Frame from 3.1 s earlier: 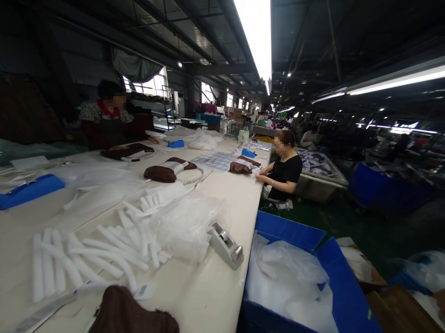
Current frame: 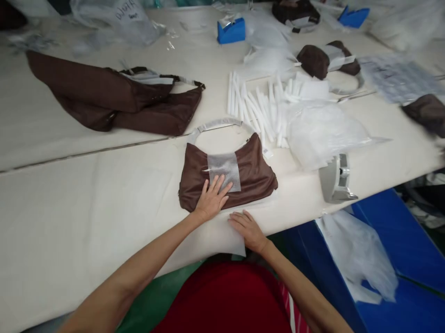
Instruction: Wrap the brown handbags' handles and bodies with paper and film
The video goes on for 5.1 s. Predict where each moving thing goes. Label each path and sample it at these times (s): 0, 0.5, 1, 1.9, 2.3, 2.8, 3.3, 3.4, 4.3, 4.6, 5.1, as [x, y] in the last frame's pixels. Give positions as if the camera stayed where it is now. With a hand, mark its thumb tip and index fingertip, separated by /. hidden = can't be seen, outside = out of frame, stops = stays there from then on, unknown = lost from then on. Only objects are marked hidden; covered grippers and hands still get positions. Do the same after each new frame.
left hand: [225, 196]/[231, 184] [223, 197]/[230, 186] [219, 198]/[227, 189] [219, 178]/[215, 181] [217, 176]/[215, 170] [223, 183]/[224, 167] [224, 180]/[224, 163] [225, 179]/[225, 162] [232, 179]/[234, 163] [225, 179]/[222, 166] [225, 183]/[224, 170]
right hand: [236, 230]/[227, 223] [238, 233]/[233, 233] [224, 191]/[230, 193] [225, 187]/[231, 193] [227, 193]/[222, 181] [220, 189]/[221, 172] [305, 184]/[303, 178] [354, 185]/[345, 185] [363, 197]/[359, 202] [352, 209]/[353, 217] [254, 179]/[258, 185]

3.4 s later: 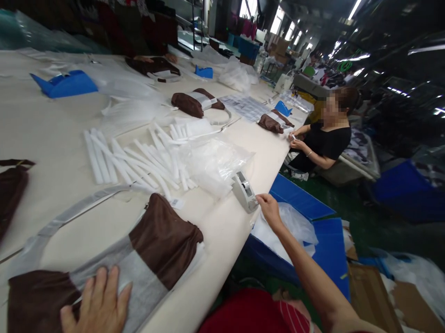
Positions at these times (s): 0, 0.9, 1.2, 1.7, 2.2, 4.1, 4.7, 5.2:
long translucent white wrapping strip: [118, 279] [130, 275] [129, 281] [132, 288] [133, 290] hidden [135, 292] [132, 297]
left hand: [126, 289]/[113, 267] [135, 284]/[123, 265] [126, 288]/[116, 270] [132, 290]/[122, 272] [136, 289]/[126, 271] unknown
right hand: [257, 197]/[253, 199] [265, 203]/[266, 207] [267, 213]/[271, 217] [158, 271]/[168, 272] [117, 259]/[119, 248] [258, 219]/[263, 223] [115, 294]/[125, 293] [108, 291]/[113, 291]

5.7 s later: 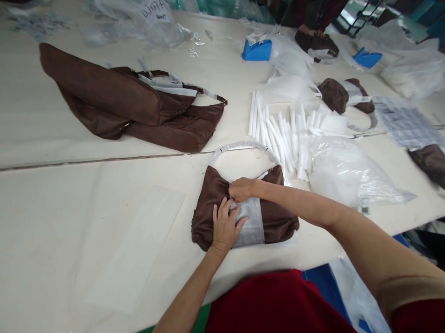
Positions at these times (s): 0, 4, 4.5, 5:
long translucent white wrapping strip: [248, 220] [403, 194] stops
brown handbag with hang tag: [115, 93] [107, 84] [164, 112] [254, 231]
left hand: [245, 218]/[240, 209] [113, 70]/[124, 73] [190, 116]/[200, 123] [296, 269]/[287, 256]

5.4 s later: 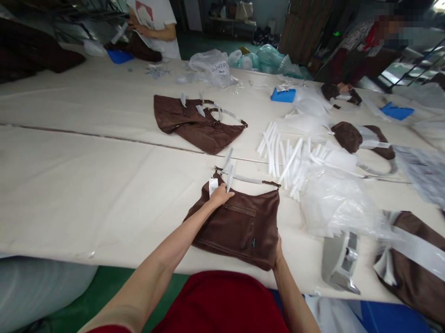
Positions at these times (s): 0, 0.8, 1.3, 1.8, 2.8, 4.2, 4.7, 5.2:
brown handbag with hang tag: [235, 225] [228, 218] [229, 224] [225, 231] [230, 213] stops
small white wrapping sheet: hidden hidden hidden hidden hidden [326, 226] [309, 227] [295, 221]
right hand: [273, 224]/[268, 229] [218, 196]/[210, 189] [283, 246]/[281, 240] [286, 206]/[286, 205] [249, 217]/[263, 210] [328, 226]/[321, 225] unknown

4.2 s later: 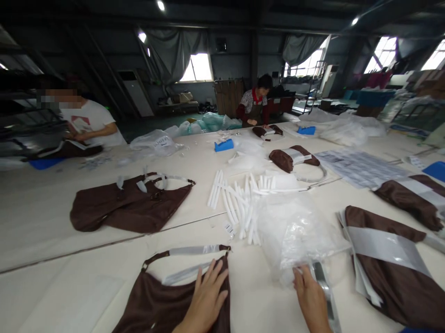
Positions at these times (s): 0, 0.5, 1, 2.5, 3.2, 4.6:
brown handbag with hang tag: [177, 305] [177, 305] [177, 305] outside outside outside
small white wrapping sheet: [296, 270] [273, 286] [256, 286] [219, 270] [226, 231] [214, 277]
left hand: [218, 293]/[227, 273] [275, 308]/[272, 287] [240, 279]/[238, 292] [205, 281]/[208, 298] [203, 285]/[207, 288] [203, 287]/[191, 298]

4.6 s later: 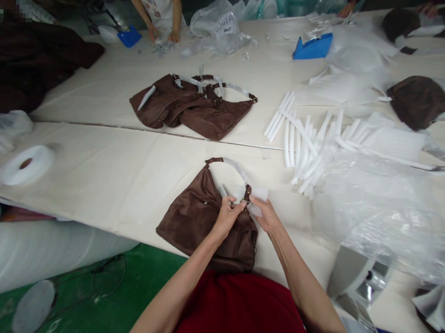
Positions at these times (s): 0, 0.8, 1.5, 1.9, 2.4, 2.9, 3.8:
small white wrapping sheet: [257, 201] [261, 193] [259, 189] [250, 192] [245, 187] [241, 191] [246, 194]
left hand: [246, 202]/[234, 201] [255, 193]/[248, 194] [252, 193]/[248, 189] [251, 192]/[247, 192] [247, 194]/[244, 196] [249, 192]/[251, 187] [250, 186]/[252, 194]
right hand: [249, 197]/[248, 195] [259, 192]/[258, 189] [269, 187]/[265, 187] [256, 189]/[254, 193] [251, 188]/[252, 199] [249, 190]/[248, 199] [247, 194]/[244, 197]

